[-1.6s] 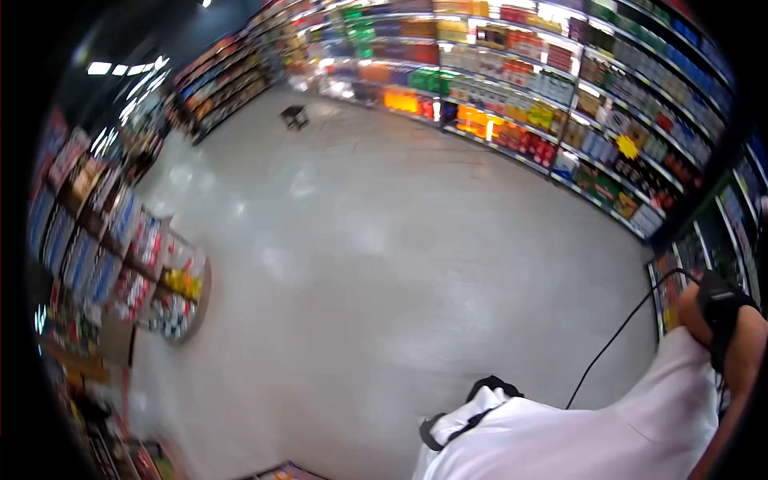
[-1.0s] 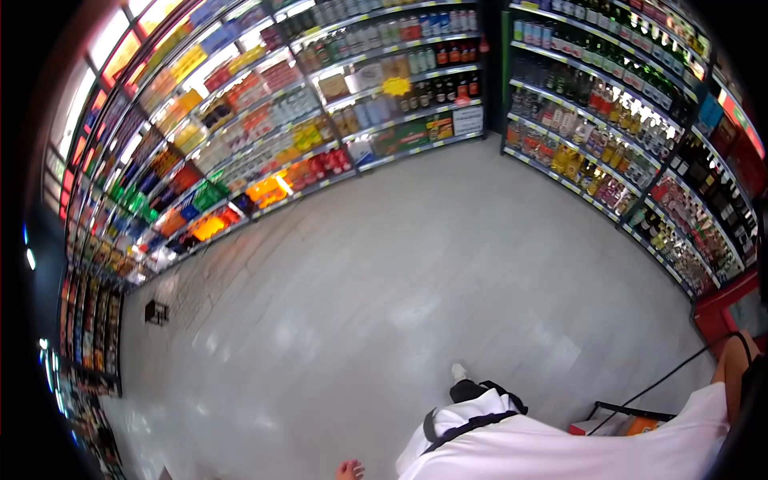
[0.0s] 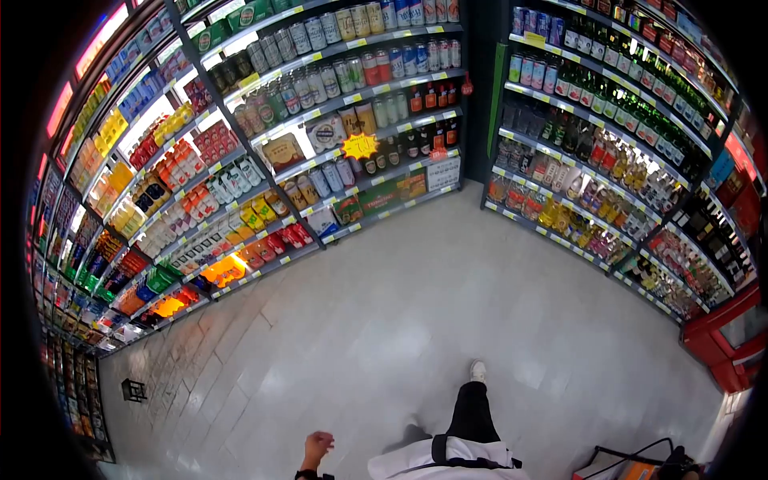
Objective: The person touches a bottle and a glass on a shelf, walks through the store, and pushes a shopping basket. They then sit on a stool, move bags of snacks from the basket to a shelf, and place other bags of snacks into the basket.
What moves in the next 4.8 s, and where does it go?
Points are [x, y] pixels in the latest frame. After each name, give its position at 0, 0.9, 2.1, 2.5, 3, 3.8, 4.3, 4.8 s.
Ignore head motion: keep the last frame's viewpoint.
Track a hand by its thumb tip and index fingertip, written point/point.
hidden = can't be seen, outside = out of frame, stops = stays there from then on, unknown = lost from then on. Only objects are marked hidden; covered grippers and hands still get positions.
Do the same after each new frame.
left hand: [329, 436]/[331, 435] [370, 353]/[371, 355] [547, 171]/[546, 173] [567, 173]/[566, 174] [599, 141]/[600, 133] [621, 132]/[622, 122] [638, 108]/[642, 95] [634, 108]/[640, 95]

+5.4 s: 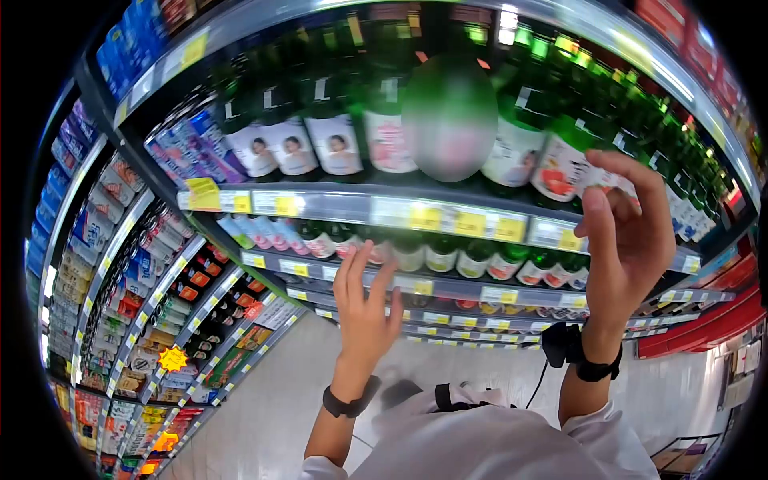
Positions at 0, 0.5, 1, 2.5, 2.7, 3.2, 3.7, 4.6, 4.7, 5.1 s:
green soju bottle with a woman's portrait on its white label: [331, 122] [331, 122] [319, 122] [324, 131] [329, 132] [321, 134] [326, 138] stops
left hand: [390, 287]/[392, 258] [297, 264]/[294, 239] [293, 247]/[291, 221] [344, 220]/[348, 174] [342, 221]/[343, 176] [345, 223]/[347, 179] [350, 226]/[360, 186] stops
right hand: [581, 189]/[601, 158] [314, 79]/[351, 23] [308, 55]/[323, 43] [312, 50]/[345, 37] [328, 48]/[356, 22] [304, 61]/[341, 44] [309, 63]/[345, 51] stops

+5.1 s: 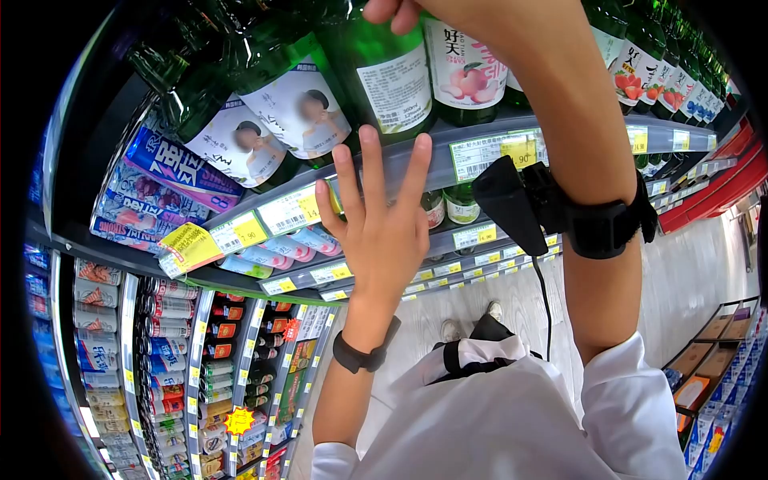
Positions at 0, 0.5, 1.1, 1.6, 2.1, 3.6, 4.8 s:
green soju bottle with a woman's portrait on its white label: [384, 65] [374, 71] [368, 72] stops

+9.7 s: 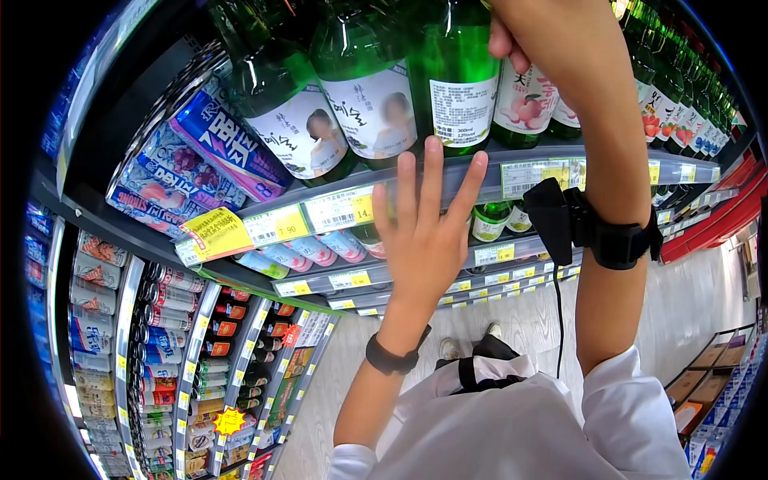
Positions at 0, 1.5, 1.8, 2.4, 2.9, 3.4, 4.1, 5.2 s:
green soju bottle with a woman's portrait on its white label: [458, 82] [451, 76] stops

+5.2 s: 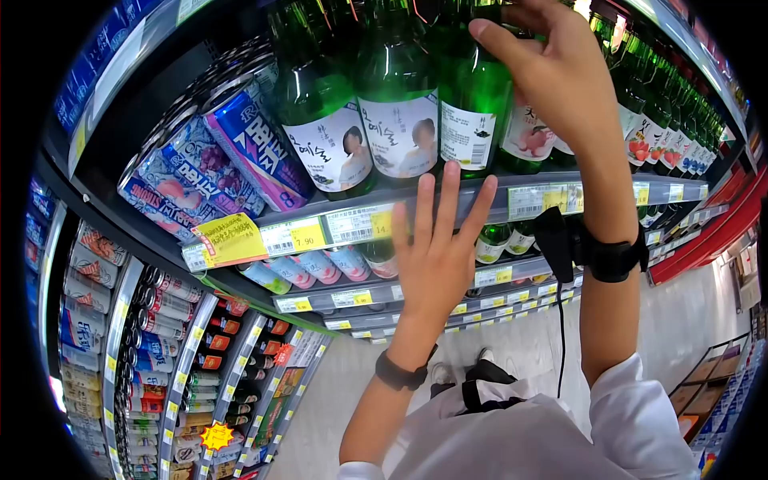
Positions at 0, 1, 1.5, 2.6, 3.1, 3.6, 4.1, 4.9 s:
green soju bottle with a woman's portrait on its white label: [472, 108] [475, 108] [478, 108] [485, 107] [479, 100] [486, 105] [484, 101] [490, 106]
right hand: [484, 37]/[504, 14] [485, 23]/outside [471, 24]/[507, 4] [463, 33]/[512, 9] [459, 24]/[504, 3] [481, 21]/outside [497, 21]/outside [506, 23]/outside

